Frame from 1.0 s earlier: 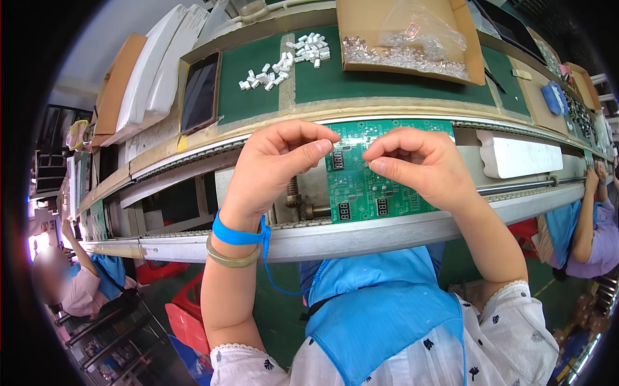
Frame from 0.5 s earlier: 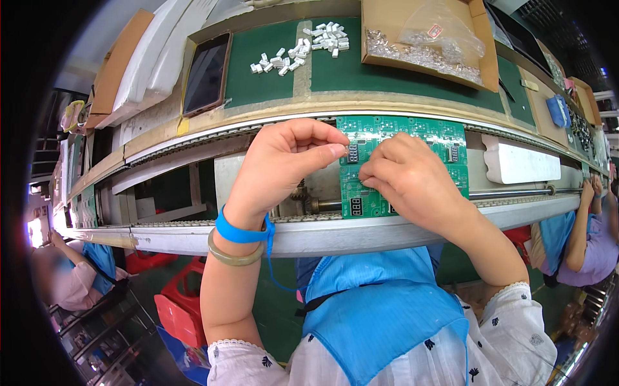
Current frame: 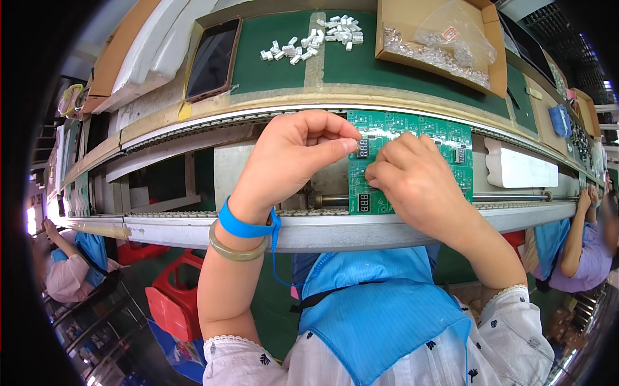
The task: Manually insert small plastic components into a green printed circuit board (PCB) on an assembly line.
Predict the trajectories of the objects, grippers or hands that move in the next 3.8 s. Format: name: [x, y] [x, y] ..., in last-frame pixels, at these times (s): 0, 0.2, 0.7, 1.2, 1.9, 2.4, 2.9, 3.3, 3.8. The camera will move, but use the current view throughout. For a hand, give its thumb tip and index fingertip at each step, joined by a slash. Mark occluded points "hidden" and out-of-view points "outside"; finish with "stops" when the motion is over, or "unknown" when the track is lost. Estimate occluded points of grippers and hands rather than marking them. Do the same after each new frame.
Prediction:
green printed circuit board: [411, 162] [411, 162] [411, 162] [411, 162] [411, 162] [411, 162] [411, 162] [422, 159] [516, 170]
left hand: [349, 146]/[354, 136] [347, 148]/[352, 138] [346, 159]/[350, 150] [344, 176]/[348, 170] [347, 182]/[353, 175] [347, 183]/[354, 177] [309, 171]/[306, 162] [276, 172]/[275, 173] [262, 167]/[265, 167]
right hand: [384, 185]/[381, 179] [381, 185]/[377, 179] [377, 177]/[382, 171] [390, 154]/[392, 147] [388, 155]/[389, 148] [389, 155]/[389, 149] [354, 185]/[362, 170] [326, 229]/[346, 207] [461, 192]/[474, 192]

